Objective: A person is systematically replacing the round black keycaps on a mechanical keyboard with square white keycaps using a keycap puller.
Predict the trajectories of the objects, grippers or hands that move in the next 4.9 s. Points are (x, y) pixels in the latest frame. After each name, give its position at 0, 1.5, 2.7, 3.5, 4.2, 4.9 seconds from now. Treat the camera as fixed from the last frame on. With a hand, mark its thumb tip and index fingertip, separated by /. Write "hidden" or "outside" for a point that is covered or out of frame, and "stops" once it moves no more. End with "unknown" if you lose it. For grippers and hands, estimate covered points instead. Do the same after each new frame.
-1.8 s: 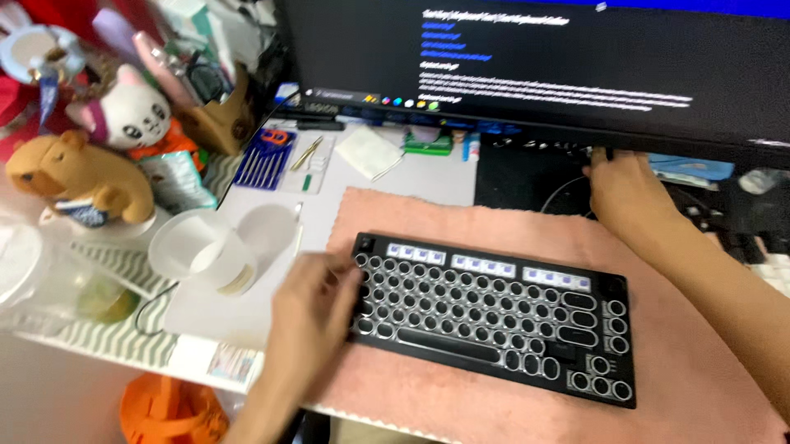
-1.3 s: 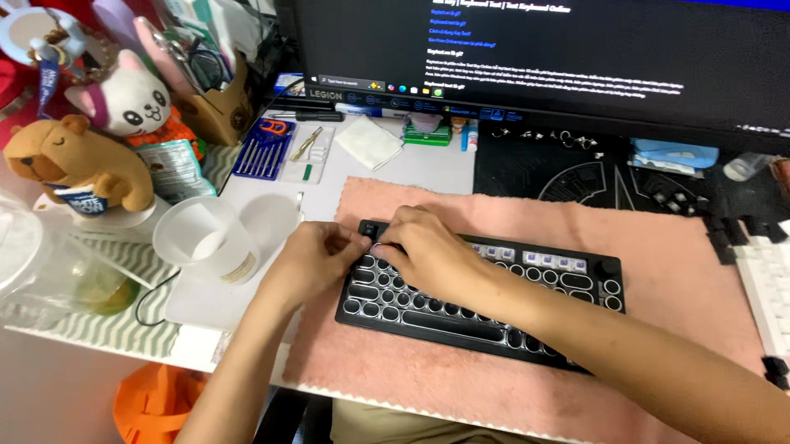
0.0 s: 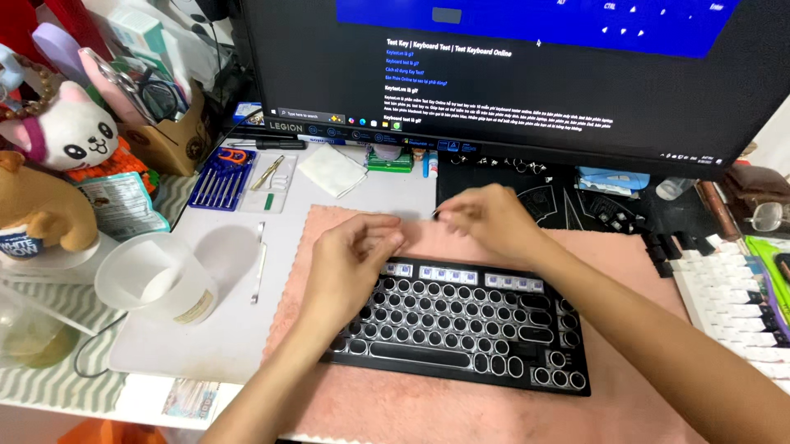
left hand: (402, 241)/(399, 224) (378, 334)/(352, 278) (398, 354)/(348, 280) (404, 362)/(360, 284) (406, 361)/(362, 281) (385, 320)/(372, 281)
right hand: (445, 224)/(438, 212) (356, 289)/(355, 282) (463, 178)/(464, 177) (385, 299)/(386, 285) (388, 282)/(391, 285) (470, 207)/(467, 218)

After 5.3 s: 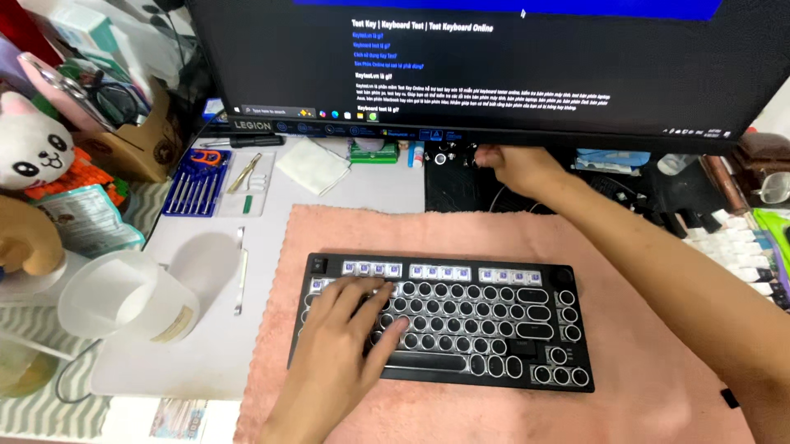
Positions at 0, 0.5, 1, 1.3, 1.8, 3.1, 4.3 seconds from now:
round black keycap: (423, 289) (423, 289) (423, 279) (422, 272) hidden hidden hidden
left hand: (405, 323)/(392, 285) (410, 293)/(410, 279) (400, 285)/(397, 285) (402, 273)/(400, 278) (461, 237)/(451, 224) (439, 293)/(435, 292) (459, 318)/(466, 313)
right hand: (484, 158)/(480, 164) (447, 260)/(442, 265) (431, 283)/(435, 285) (426, 284)/(431, 286) (467, 245)/(455, 231) (457, 295)/(463, 289) (546, 191)/(528, 176)

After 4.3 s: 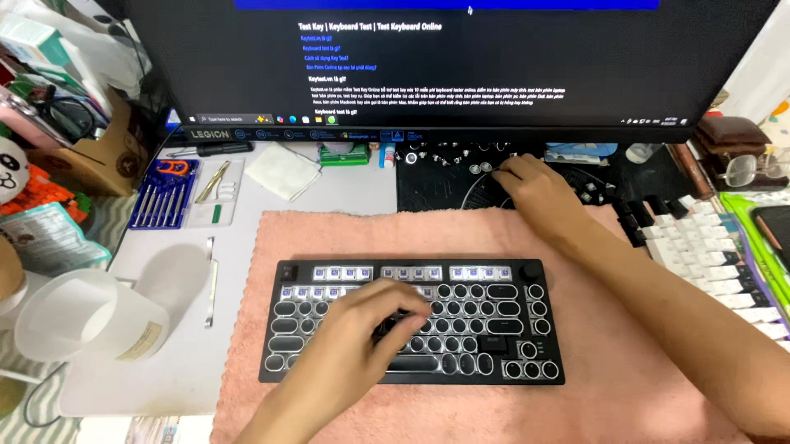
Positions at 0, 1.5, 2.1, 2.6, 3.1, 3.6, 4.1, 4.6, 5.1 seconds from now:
round black keycap: (460, 291) (442, 295) (449, 289) hidden hidden hidden hidden hidden hidden
left hand: (422, 321)/(430, 315) (465, 390)/(425, 291) (483, 385)/(425, 288) (481, 387)/(424, 288) (481, 383)/(423, 284) (479, 383)/(423, 286) (487, 383)/(430, 285) (479, 298)/(468, 290) (477, 299)/(469, 295)
right hand: (516, 187)/(497, 173) (442, 293)/(433, 295) (441, 296)/(441, 292) (513, 179)/(504, 185) (520, 170)/(506, 162) (502, 169)/(496, 170) (483, 306)/(471, 287) (501, 301)/(500, 291) (501, 298)/(501, 290)

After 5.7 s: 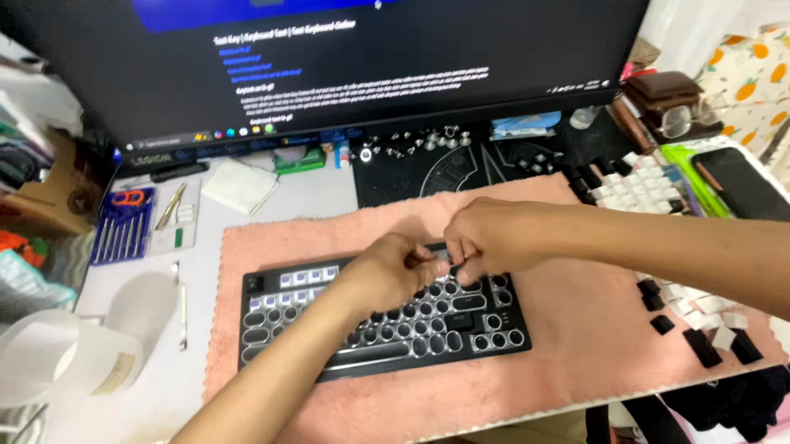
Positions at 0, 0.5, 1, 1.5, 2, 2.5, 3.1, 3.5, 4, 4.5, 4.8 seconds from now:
oblong black backspace keycap: (459, 268) (459, 268) (468, 240) (492, 165) hidden hidden hidden hidden hidden hidden hidden
round black keycap: hidden hidden hidden hidden hidden hidden (273, 319) (274, 315) (265, 304) hidden hidden
left hand: (440, 270)/(433, 269) (433, 261)/(431, 269) (433, 258)/(428, 271) (446, 202)/(442, 194) (478, 143)/(473, 129) (466, 151)/(463, 122) (231, 321)/(251, 316) (253, 314)/(245, 323) (254, 315)/(253, 327) (258, 326)/(266, 313) (259, 320)/(263, 311)
right hand: (466, 285)/(463, 268) (463, 275)/(465, 259) (478, 249)/(472, 247) (497, 172)/(498, 165) (503, 151)/(503, 153) (495, 143)/(490, 142) (317, 316)/(320, 309) (277, 320)/(287, 313) (265, 302)/(270, 298) (389, 181)/(391, 173) (381, 179)/(377, 172)

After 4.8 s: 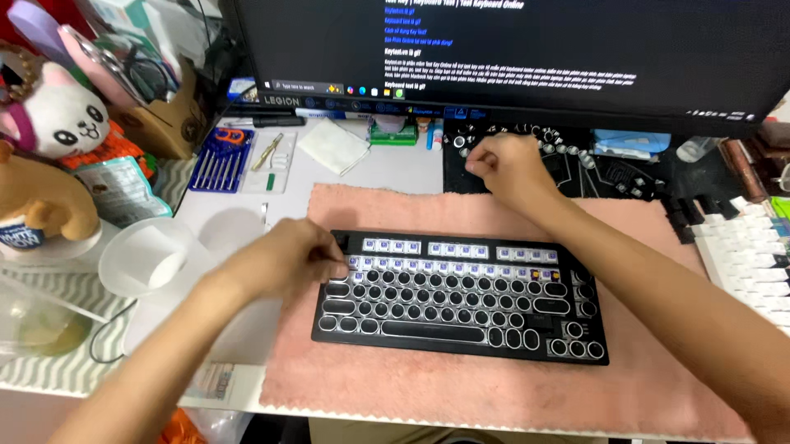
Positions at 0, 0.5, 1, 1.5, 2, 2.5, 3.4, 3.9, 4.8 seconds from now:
oblong black tab keycap: (339, 266) (422, 168) hidden hidden hidden hidden hidden hidden hidden
round black keycap: hidden (389, 274) (389, 274) (389, 274) (385, 274) (386, 268) (443, 222) hidden hidden
left hand: (337, 272)/(340, 265) (418, 170)/(425, 169) (438, 153)/(440, 168) (352, 220)/(346, 229) (369, 273)/(362, 271) (362, 273)/(359, 276) (445, 224)/(442, 226) (405, 232)/(413, 221) (415, 318)/(366, 238)
right hand: (470, 167)/(467, 160) (520, 220)/(515, 211) (522, 287)/(517, 280) (447, 268)/(441, 259) (388, 275)/(396, 281) (393, 274)/(392, 278) (451, 227)/(436, 213) (480, 170)/(476, 166) (396, 291)/(399, 280)

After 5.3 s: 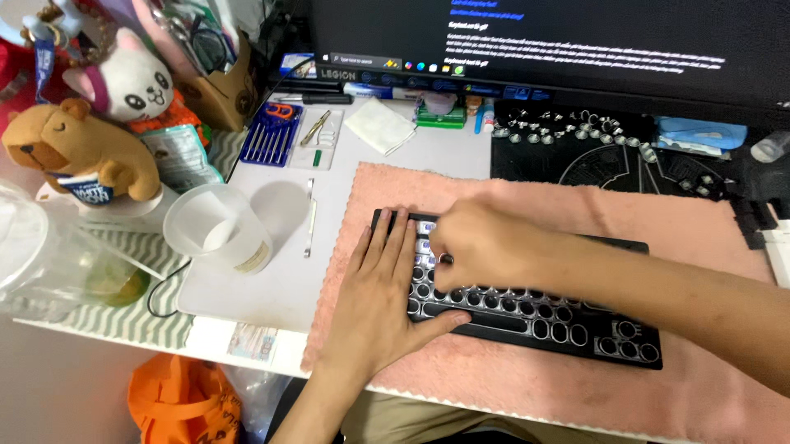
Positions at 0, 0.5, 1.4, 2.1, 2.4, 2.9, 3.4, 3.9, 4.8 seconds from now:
round black keycap: (463, 262) (463, 262) (448, 254) hidden hidden hidden hidden hidden hidden
right hand: (445, 277)/(458, 273) (477, 268)/(450, 259) (441, 266)/(451, 267) (579, 152)/(599, 163) (576, 146)/(568, 135) (561, 149)/(557, 138) (467, 283)/(471, 265) (457, 266)/(470, 273) (538, 198)/(539, 197)

